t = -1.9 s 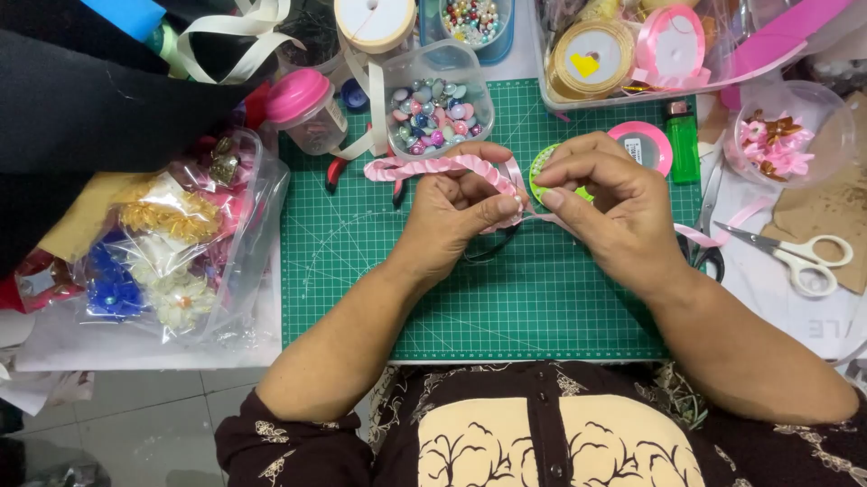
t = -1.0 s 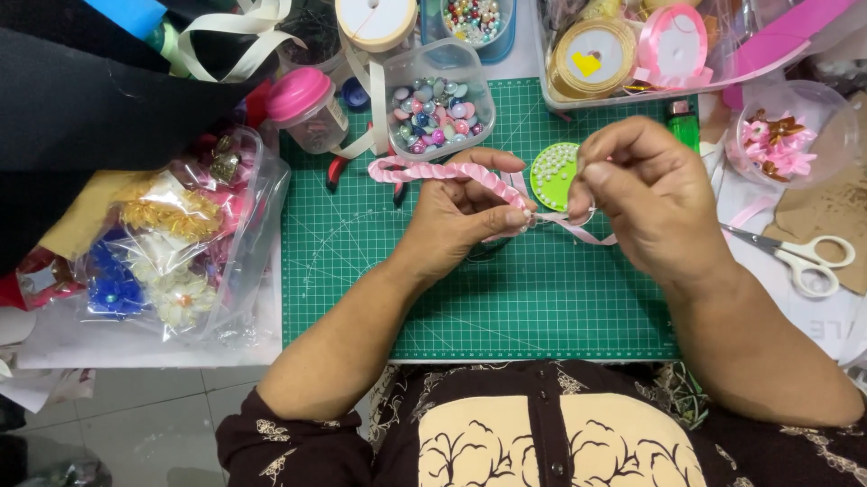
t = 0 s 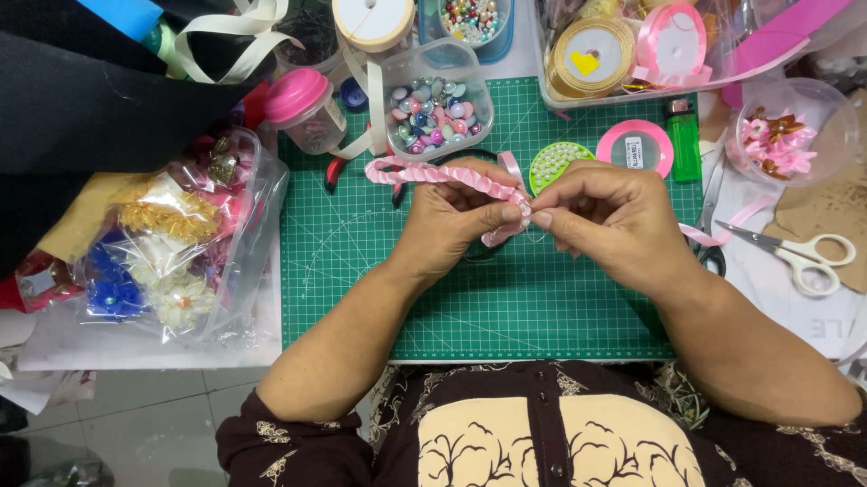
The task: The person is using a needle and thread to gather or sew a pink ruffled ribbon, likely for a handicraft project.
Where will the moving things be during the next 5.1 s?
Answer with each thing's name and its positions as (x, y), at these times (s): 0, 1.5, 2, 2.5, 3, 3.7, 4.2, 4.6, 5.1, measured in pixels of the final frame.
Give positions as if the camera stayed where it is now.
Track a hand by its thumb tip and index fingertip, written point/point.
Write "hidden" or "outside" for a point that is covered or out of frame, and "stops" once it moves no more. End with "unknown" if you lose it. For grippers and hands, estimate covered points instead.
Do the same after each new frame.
sewing needle with white thread: (530, 211) (529, 213) (529, 213) (525, 210) (527, 209) (605, 139) (575, 160) (572, 161) (563, 204)
left hand: (520, 211)/(514, 186) (529, 215)/(521, 182) (528, 214)/(521, 181) (523, 201)/(516, 171) (524, 200)/(519, 176) (518, 203)/(512, 182) (519, 209)/(516, 187) (528, 218)/(524, 186) (538, 235)/(537, 204)
right hand: (536, 213)/(534, 211) (533, 220)/(530, 209) (534, 223)/(535, 206) (525, 223)/(527, 201) (521, 220)/(533, 198) (613, 134)/(611, 128) (586, 161)/(586, 154) (587, 157)/(584, 155) (568, 204)/(565, 205)

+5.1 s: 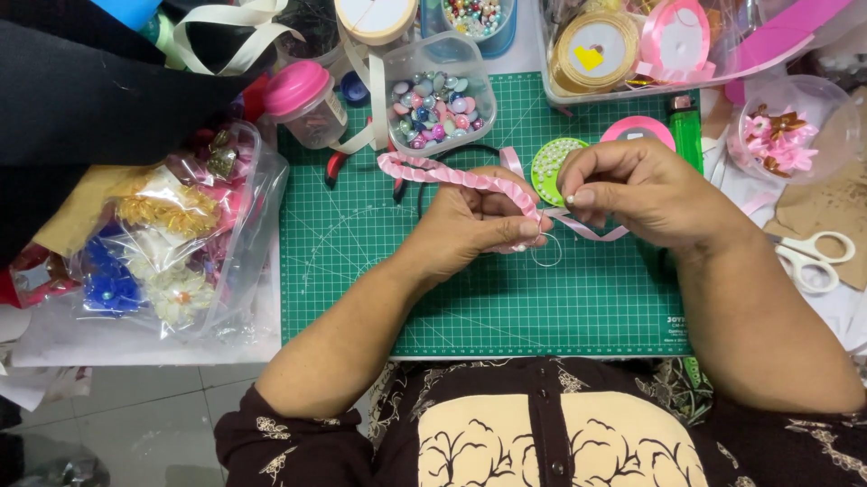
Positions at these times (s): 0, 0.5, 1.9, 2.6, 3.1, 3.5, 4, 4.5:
sewing needle with white thread: (566, 200) (546, 205) (543, 216) (542, 218) (542, 201) (576, 160) (542, 203) (538, 207)
small white pearl bead: (570, 199) (550, 204) (544, 216) (543, 215) (542, 213) (546, 213) hidden hidden
left hand: (541, 231)/(540, 201) (545, 234)/(543, 204) (539, 229)/(535, 201) (541, 228)/(538, 189) (543, 235)/(542, 179) (538, 227)/(537, 175) (528, 210)/(523, 176) (527, 207)/(520, 172)
right hand: (570, 201)/(568, 202) (552, 202)/(544, 205) (548, 215)/(545, 216) (540, 221)/(542, 213) (547, 204)/(547, 209) (583, 161)/(578, 167) (553, 210)/(545, 191) (546, 213)/(540, 197)

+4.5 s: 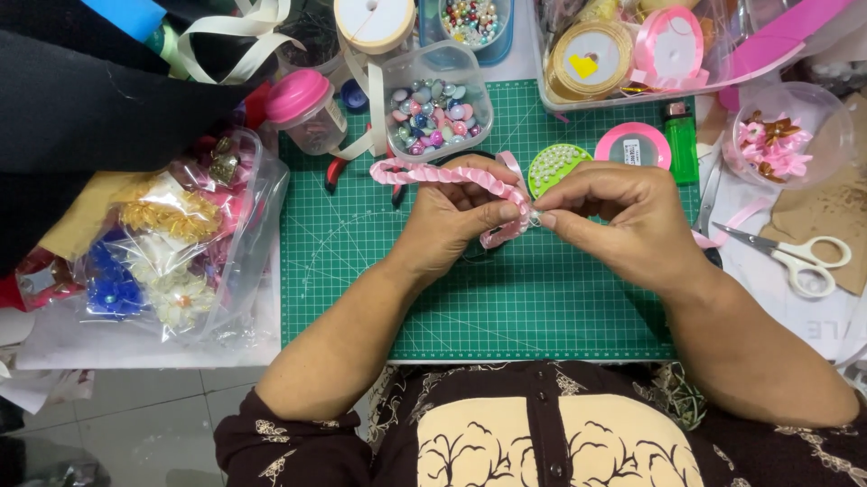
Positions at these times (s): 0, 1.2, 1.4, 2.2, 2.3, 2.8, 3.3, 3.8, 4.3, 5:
sewing needle with white thread: (534, 212) (526, 219) (526, 218) (524, 216) (523, 217) (518, 220) (514, 217) (536, 194) (563, 176) (550, 189)
left hand: (522, 212)/(516, 178) (530, 212)/(523, 179) (530, 212)/(523, 181) (520, 210)/(514, 159) (519, 210)/(513, 164) (520, 202)/(512, 182) (512, 195)/(502, 180) (515, 194)/(505, 184) (506, 191)/(499, 186) (534, 209)/(528, 197)
right hand: (542, 218)/(535, 202) (530, 226)/(529, 210) (528, 227)/(532, 204) (527, 224)/(534, 199) (524, 224)/(534, 199) (521, 225)/(529, 198) (516, 216)/(530, 194) (544, 199)/(548, 169) (575, 177)/(571, 168) (555, 186)/(552, 185)

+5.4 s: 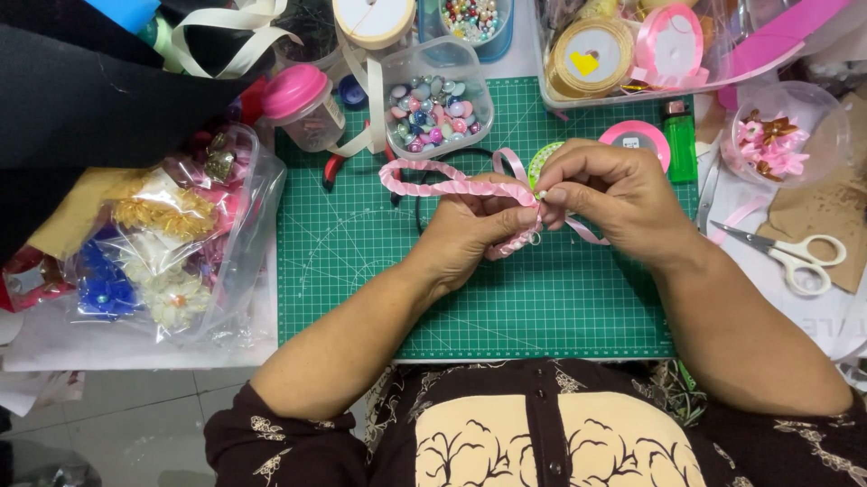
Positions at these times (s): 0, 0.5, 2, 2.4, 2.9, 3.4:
sewing needle with white thread: (540, 195) (540, 195) (541, 211) (544, 213) (540, 212) (537, 200)
left hand: (539, 210)/(534, 197) (540, 212)/(534, 197) (546, 218)/(535, 191) (541, 221)/(536, 185) stops
right hand: (543, 191)/(538, 191) (544, 190)/(537, 189) (544, 220)/(546, 210) (543, 220)/(545, 205) (541, 214)/(540, 224) (545, 203)/(540, 217)

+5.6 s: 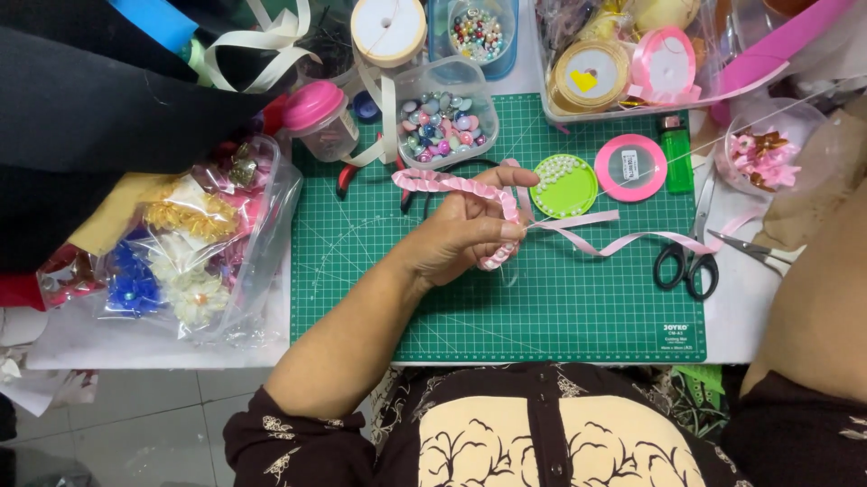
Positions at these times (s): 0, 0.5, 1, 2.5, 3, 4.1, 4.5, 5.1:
pink ruffled ribbon: (480, 188) (482, 189) (483, 194) (484, 196) (486, 195) (518, 185) (485, 162) (465, 182)
sewing needle with white thread: hidden hidden (585, 175) (562, 206) (613, 157) (659, 114) (613, 138) hidden
left hand: (520, 233)/(535, 183) (523, 227)/(531, 178) (532, 236)/(543, 184) (533, 237)/(543, 186) (533, 237)/(545, 187) (532, 248)/(561, 202) (529, 231)/(528, 146) (513, 205)/(490, 138)

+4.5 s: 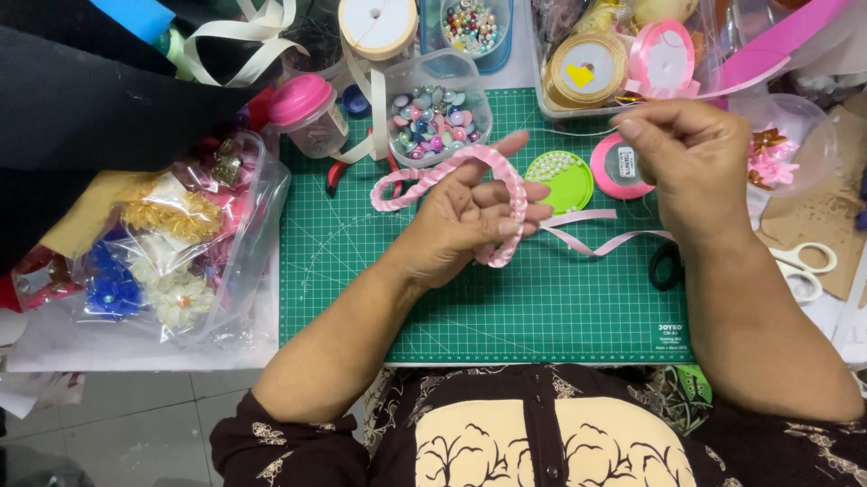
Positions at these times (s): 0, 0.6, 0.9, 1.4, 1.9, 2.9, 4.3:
pink ruffled ribbon: (474, 154) (454, 175) (456, 164) (462, 141) (455, 148) (490, 190) (480, 254)
sewing needle with white thread: (606, 130) hidden hidden hidden hidden hidden (637, 141)
left hand: (518, 226)/(519, 138) (503, 199)/(480, 130) (492, 178)/(493, 126) (435, 139)/(477, 139) (448, 147)/(455, 125) (522, 222)/(535, 229) (474, 362)/(545, 331)
right hand: (622, 122)/(620, 115) (497, 228)/(519, 230) (523, 220)/(506, 223) (536, 218)/(525, 218) (546, 216)/(536, 208) (543, 238)/(526, 167) (641, 142)/(648, 130)

